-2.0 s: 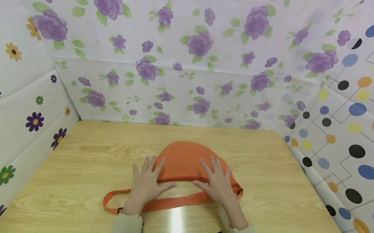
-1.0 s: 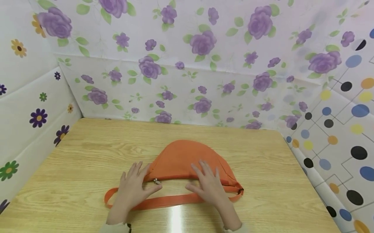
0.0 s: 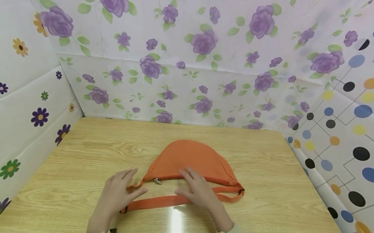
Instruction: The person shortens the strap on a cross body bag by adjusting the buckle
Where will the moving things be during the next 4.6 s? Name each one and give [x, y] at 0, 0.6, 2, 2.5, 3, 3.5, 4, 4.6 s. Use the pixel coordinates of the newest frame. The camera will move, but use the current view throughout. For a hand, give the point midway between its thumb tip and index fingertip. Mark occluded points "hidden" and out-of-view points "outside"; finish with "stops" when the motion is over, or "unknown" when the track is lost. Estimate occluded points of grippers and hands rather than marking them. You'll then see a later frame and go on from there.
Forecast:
left hand: [142, 178] [137, 186] [120, 214] [123, 211] [131, 197] [140, 189] [152, 186] [161, 184]
right hand: [175, 179] [169, 184] [173, 184] [174, 184] [175, 183] unknown

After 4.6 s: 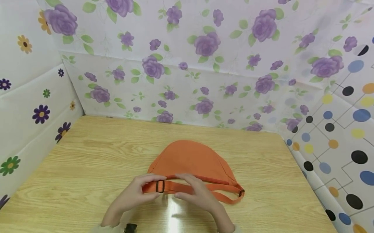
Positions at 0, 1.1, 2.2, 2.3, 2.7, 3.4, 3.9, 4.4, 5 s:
left hand: [162, 184] [174, 184] [175, 182] [175, 182] [176, 182] [178, 183] [179, 184] [179, 184] [177, 182]
right hand: [173, 183] [180, 189] [183, 182] [183, 182] [183, 181] [182, 182] [180, 182] [180, 181] [183, 182]

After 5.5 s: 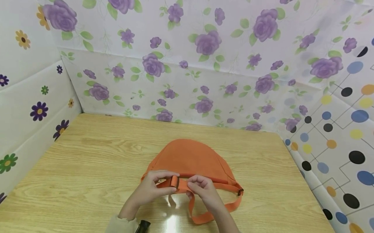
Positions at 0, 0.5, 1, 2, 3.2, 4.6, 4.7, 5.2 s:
left hand: [176, 181] [176, 181] [177, 181] [179, 187] stops

